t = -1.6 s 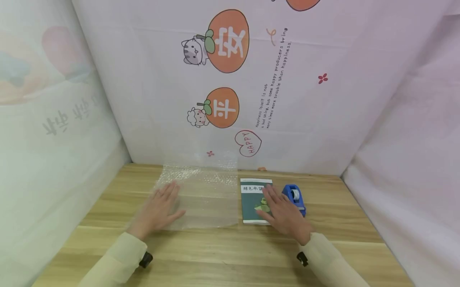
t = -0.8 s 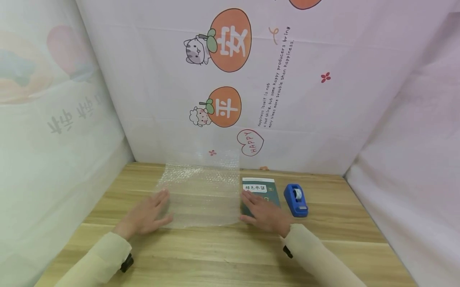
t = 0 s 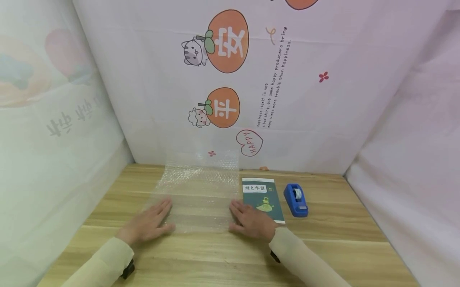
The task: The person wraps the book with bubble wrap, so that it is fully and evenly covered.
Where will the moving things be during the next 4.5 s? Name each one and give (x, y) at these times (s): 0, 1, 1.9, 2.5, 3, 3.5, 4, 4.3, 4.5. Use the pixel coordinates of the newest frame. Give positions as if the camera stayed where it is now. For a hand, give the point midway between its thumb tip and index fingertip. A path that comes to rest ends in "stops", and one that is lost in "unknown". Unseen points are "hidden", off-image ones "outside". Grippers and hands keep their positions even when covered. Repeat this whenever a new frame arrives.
clear bubble wrap sheet: (200, 198) (198, 198) (205, 199) (206, 200) (205, 203) stops
left hand: (177, 214) (182, 215) (196, 216) (197, 219) (186, 209) (185, 207) (186, 210) stops
right hand: (234, 215) (234, 211) (226, 212) (227, 216) (230, 219) (233, 223) (234, 227) (235, 228) unknown

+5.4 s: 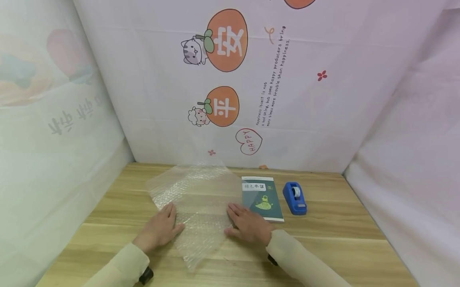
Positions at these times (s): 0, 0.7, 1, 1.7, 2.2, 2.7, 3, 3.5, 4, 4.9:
left hand: (183, 216) (182, 217) (183, 215) (183, 208) (182, 205) (182, 202) (189, 197) (218, 196) (236, 203) (249, 204)
right hand: (230, 219) (224, 221) (223, 220) (221, 215) (220, 212) (223, 205) (233, 200) (259, 195) (279, 202) (281, 205)

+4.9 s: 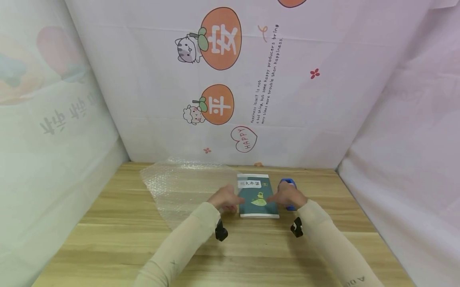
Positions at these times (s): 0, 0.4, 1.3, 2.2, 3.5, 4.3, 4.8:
teal paperback book: (257, 195) (257, 196) (257, 196) (259, 195) (259, 193) (265, 192) (268, 188)
left hand: (244, 201) (245, 203) (246, 205) (250, 201) (250, 202) (255, 205) (257, 200)
right hand: (276, 201) (276, 205) (278, 200) (278, 204) (278, 201) (284, 200) (287, 196)

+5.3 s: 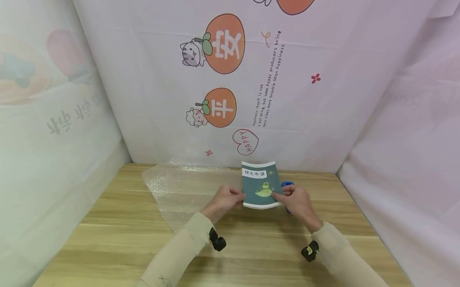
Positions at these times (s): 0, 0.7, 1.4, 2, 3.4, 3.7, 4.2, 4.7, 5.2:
teal paperback book: (262, 185) (233, 179) (204, 180) (198, 182) (195, 188) stops
left hand: (250, 198) (220, 192) (190, 193) (184, 194) (181, 200) (181, 200) (181, 201) (183, 207) (185, 209)
right hand: (280, 194) (252, 187) (222, 189) (214, 191) (212, 201) (214, 203) (219, 202) (221, 204) (222, 207)

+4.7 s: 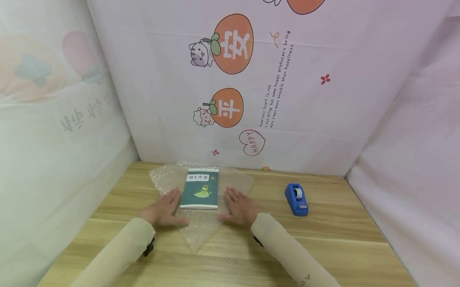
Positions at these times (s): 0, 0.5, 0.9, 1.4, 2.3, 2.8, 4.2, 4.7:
clear bubble wrap sheet: (201, 204) (201, 205) (206, 206) (217, 208) (233, 209) hidden (234, 210) (234, 210)
teal paperback book: (201, 188) (201, 188) (206, 191) (217, 193) (232, 195) stops
left hand: (188, 206) (190, 208) (195, 211) (207, 214) (222, 216) unknown
right hand: (226, 204) (227, 207) (233, 211) (244, 214) (262, 216) (272, 212) (287, 198) (280, 193)

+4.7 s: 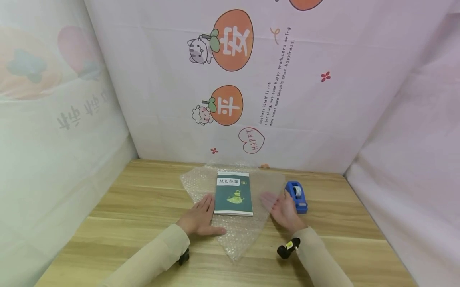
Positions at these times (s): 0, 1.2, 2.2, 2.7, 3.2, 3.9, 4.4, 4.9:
clear bubble wrap sheet: (234, 208) (226, 209) stops
left hand: (224, 213) (224, 214) (224, 214) (223, 211) (211, 191) (187, 169) (186, 174) (190, 181)
right hand: (280, 191) (263, 183) (243, 199) stops

